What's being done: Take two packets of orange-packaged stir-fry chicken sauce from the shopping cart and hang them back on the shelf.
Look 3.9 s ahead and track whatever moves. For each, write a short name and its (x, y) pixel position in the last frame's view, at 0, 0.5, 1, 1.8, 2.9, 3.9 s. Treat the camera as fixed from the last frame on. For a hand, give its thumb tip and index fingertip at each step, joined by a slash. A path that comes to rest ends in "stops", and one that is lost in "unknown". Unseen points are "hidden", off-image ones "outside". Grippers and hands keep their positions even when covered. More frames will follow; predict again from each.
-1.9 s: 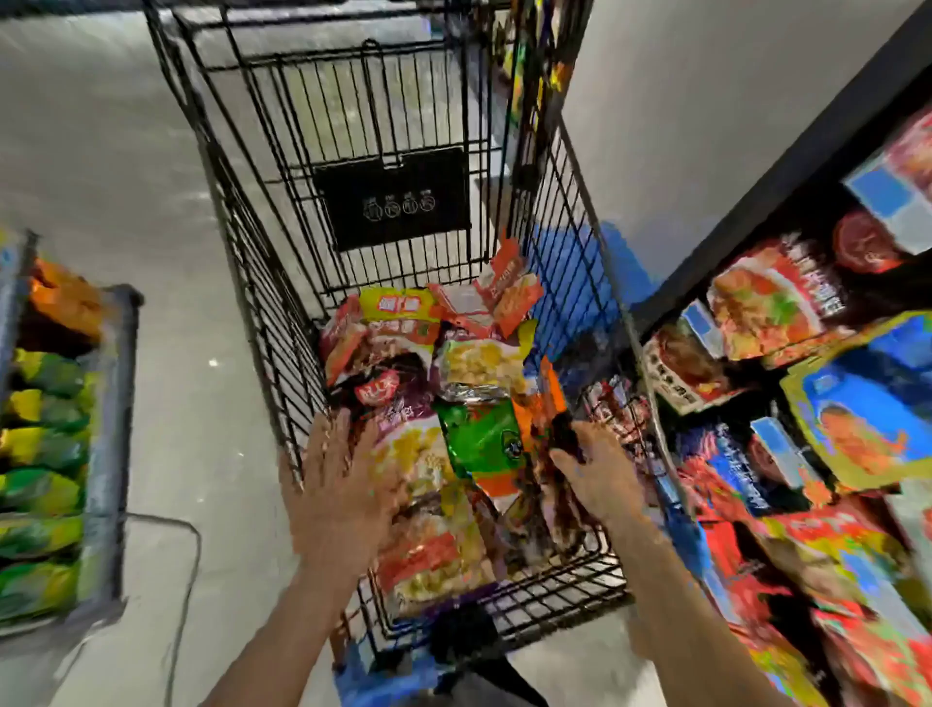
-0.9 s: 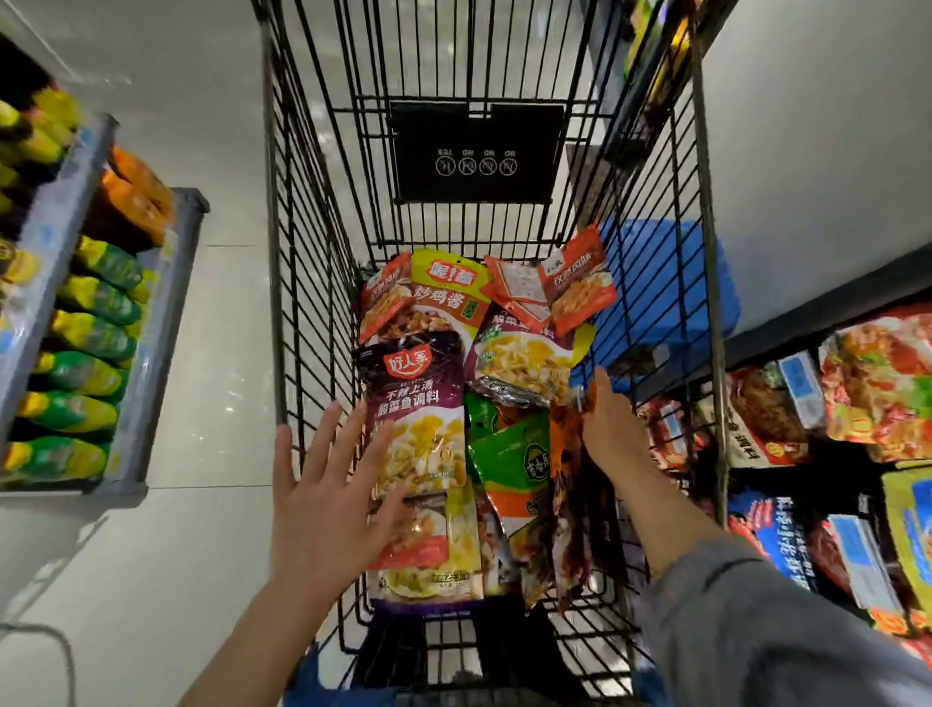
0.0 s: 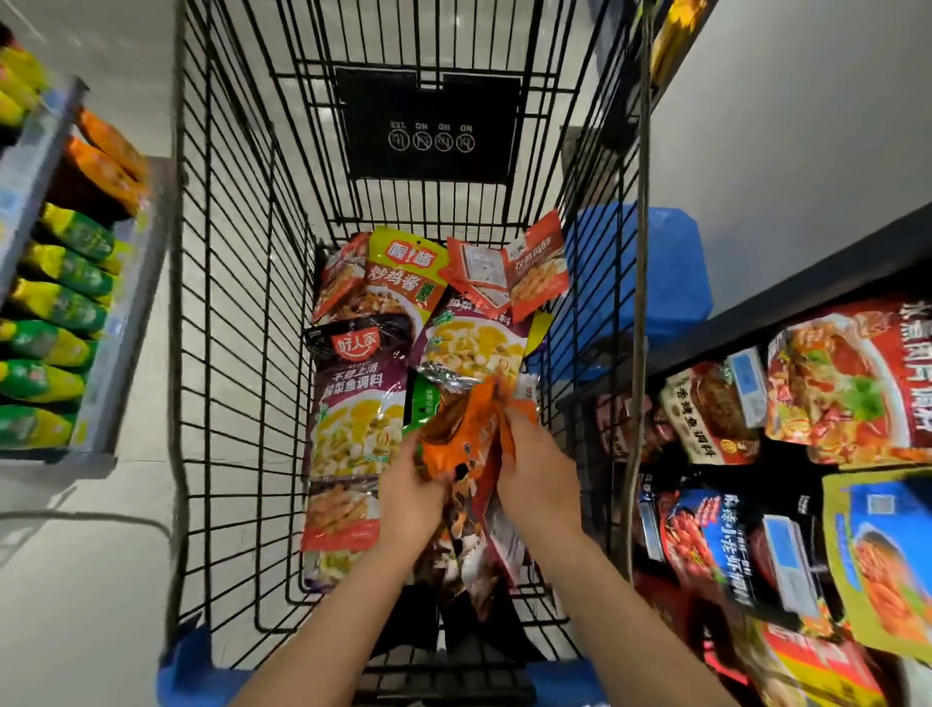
orange stir-fry chicken sauce packet: (498, 459) (505, 466) (539, 464) (686, 646) hidden hidden
orange stir-fry chicken sauce packet: (457, 474) (332, 488) (275, 460) (438, 621) hidden hidden
left hand: (451, 470)/(427, 425) (308, 489)/(293, 450) (244, 433)/(227, 406) (418, 493)/(379, 543) unknown
right hand: (504, 435)/(495, 388) (524, 426)/(528, 380) (610, 402)/(597, 383) outside/(828, 671) unknown

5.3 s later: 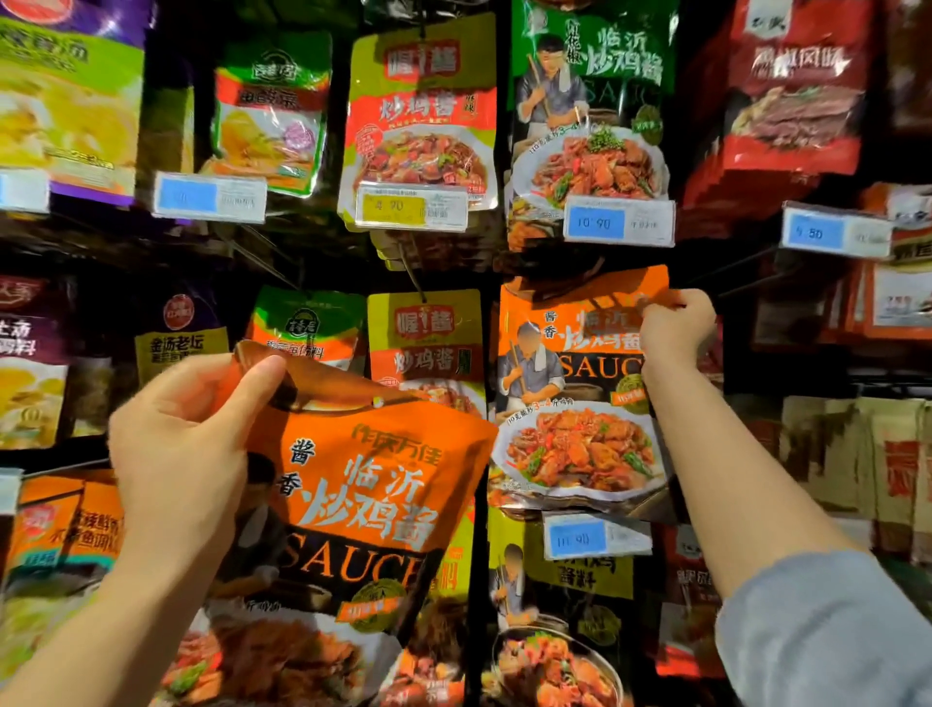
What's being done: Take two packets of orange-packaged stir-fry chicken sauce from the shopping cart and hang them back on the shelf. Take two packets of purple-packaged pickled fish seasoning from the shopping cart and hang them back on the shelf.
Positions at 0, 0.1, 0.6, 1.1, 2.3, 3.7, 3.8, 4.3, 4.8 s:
orange stir-fry chicken sauce packet: (582, 391) (580, 393) (571, 359) (570, 313) hidden hidden hidden hidden hidden
orange stir-fry chicken sauce packet: (335, 539) (347, 545) (415, 546) (554, 490) (593, 395) hidden hidden hidden hidden
left hand: (271, 345)/(279, 355) (287, 349)/(295, 360) (366, 359)/(370, 375) (471, 314)/(475, 326) (560, 365)/(529, 290) outside outside unknown
right hand: (645, 304)/(653, 296) (638, 307)/(670, 289) (541, 438)/(552, 361) (637, 395)/(694, 317) (627, 330)/(662, 284) outside outside unknown

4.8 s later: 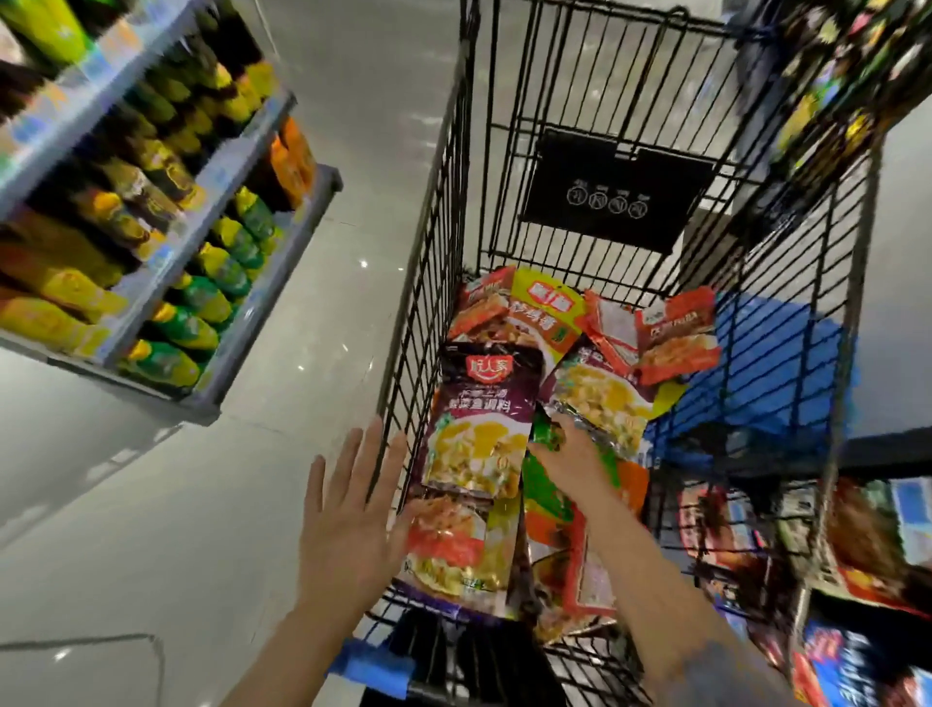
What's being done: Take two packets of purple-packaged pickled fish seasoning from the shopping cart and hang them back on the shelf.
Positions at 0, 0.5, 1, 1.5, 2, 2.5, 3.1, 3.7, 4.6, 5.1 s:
purple pickled fish seasoning packet: (482, 420) (472, 414) (482, 446) (514, 518) (497, 486) (502, 491) (495, 513) (487, 482) (502, 508) (504, 512)
purple pickled fish seasoning packet: (600, 394) (600, 394) (600, 394) (600, 394) (593, 396) (610, 381) (698, 587) (541, 558) (498, 582) (564, 619)
left hand: (413, 494)/(395, 439) (405, 489)/(398, 431) (410, 483)/(393, 424) (448, 472)/(449, 471) (429, 470)/(428, 458) (429, 469)/(426, 461) (433, 472)/(427, 468) (411, 479)/(426, 466) (428, 495)/(436, 479) (425, 530)/(455, 507)
right hand: (525, 440)/(546, 414) (504, 397)/(521, 391) (514, 471)/(502, 450) (575, 532)/(565, 522) (618, 423)/(633, 413) (629, 400)/(632, 392) (742, 588)/(708, 540) (641, 531)/(627, 516) (585, 591)/(552, 551) (509, 571)/(501, 558)

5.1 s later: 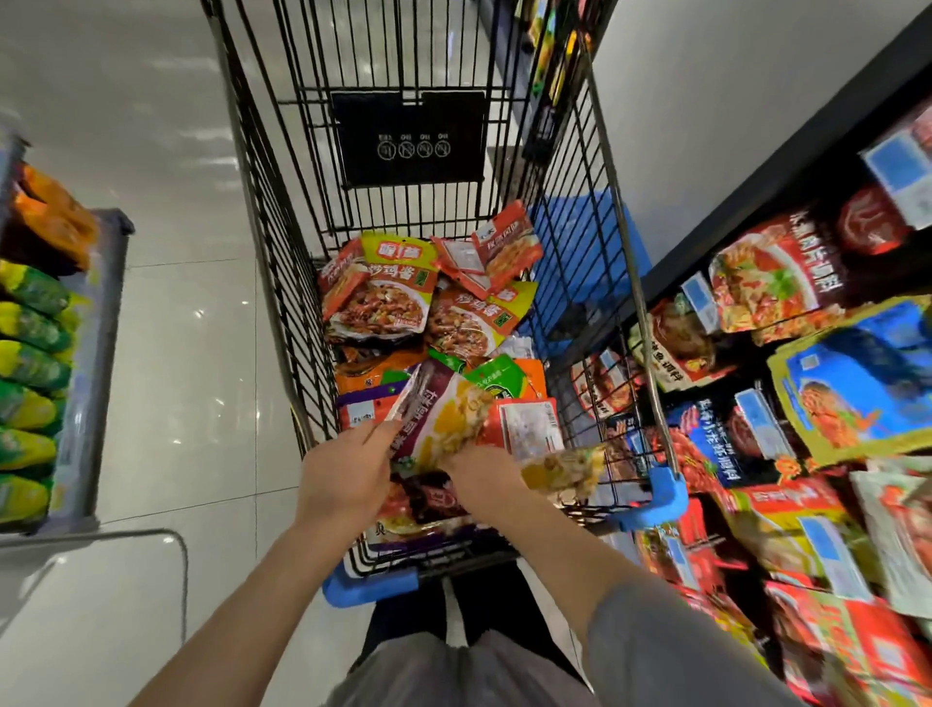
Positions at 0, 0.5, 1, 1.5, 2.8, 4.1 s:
purple pickled fish seasoning packet: (437, 418) (486, 410) (823, 326) outside outside outside
purple pickled fish seasoning packet: (517, 478) (580, 478) outside hidden hidden hidden
left hand: (378, 466)/(395, 433) (446, 391)/(453, 370) outside unknown
right hand: (462, 467)/(452, 464) (612, 434)/(602, 426) outside unknown

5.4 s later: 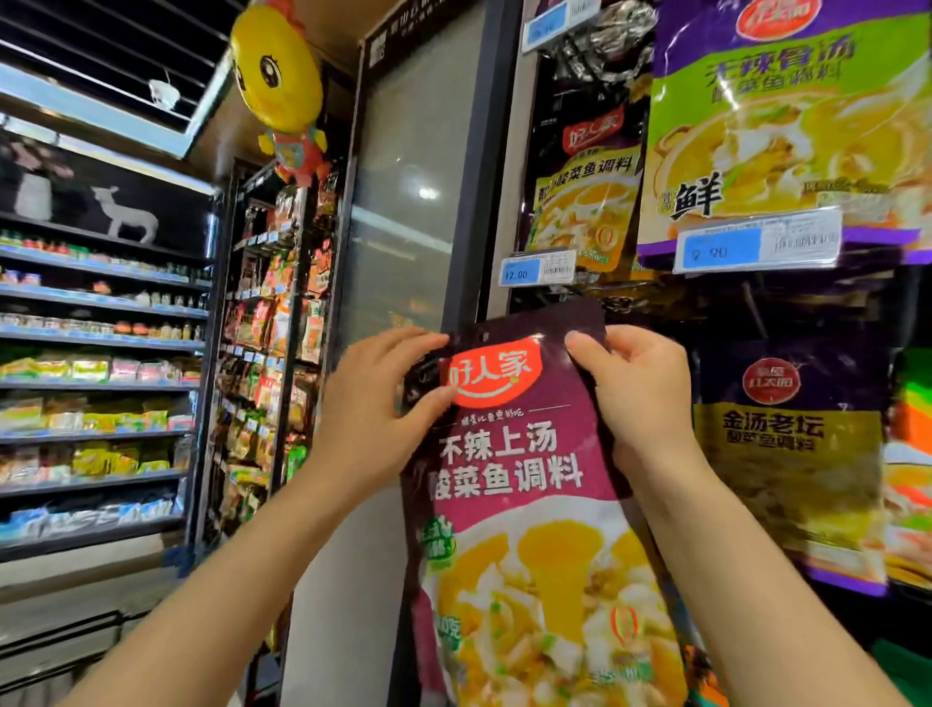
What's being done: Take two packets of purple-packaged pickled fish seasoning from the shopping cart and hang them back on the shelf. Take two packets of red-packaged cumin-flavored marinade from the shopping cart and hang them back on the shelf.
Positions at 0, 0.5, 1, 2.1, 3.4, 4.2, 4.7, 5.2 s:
purple pickled fish seasoning packet: (539, 510) (575, 438) (540, 414) (558, 425) (543, 432) hidden hidden hidden
left hand: (457, 385)/(446, 342) (429, 391)/(431, 352) (482, 411)/(441, 369) (531, 474)/(469, 373) (395, 586)/(395, 547) unknown
right hand: (566, 330)/(562, 353) (602, 304)/(595, 315) (588, 300)/(586, 310) (595, 299)/(590, 293) (430, 523)/(444, 466) unknown

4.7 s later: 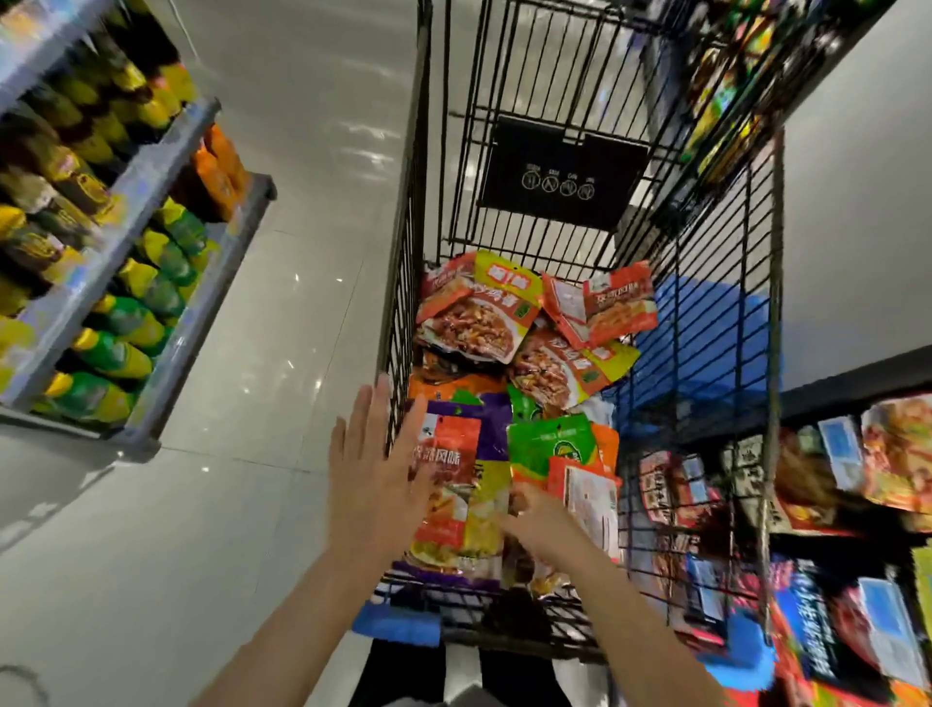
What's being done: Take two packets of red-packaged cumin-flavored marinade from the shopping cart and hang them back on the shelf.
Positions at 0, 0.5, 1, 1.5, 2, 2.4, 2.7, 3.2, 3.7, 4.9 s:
red cumin marinade packet: (443, 478) (436, 477) (501, 483) (497, 440) (533, 377) (536, 362) (524, 365) (469, 330) (468, 335) (474, 339)
red cumin marinade packet: (588, 510) (588, 510) (588, 510) (572, 544) (573, 408) (520, 391) (510, 393) (456, 363) (453, 368) (465, 370)
red cumin marinade packet: (619, 303) (619, 303) (619, 303) (619, 303) (619, 303) (619, 303) (619, 303) (620, 296) (613, 287) (549, 341)
left hand: (432, 459)/(416, 398) (420, 453)/(416, 396) (478, 458)/(467, 462) (464, 431)/(452, 455) (527, 382)/(522, 400) (551, 385)/(542, 393) (493, 365)/(498, 374) (439, 327)/(438, 332) (445, 325)/(436, 334) (452, 320)/(451, 338)
right hand: (488, 513)/(500, 490) (450, 457)/(445, 430) (534, 479)/(520, 458) (570, 492)/(558, 482) (612, 423)/(620, 432) (535, 442)/(524, 414) (543, 416)/(545, 369) (629, 319)/(623, 311) (620, 300)/(608, 292) (587, 388)/(594, 347)

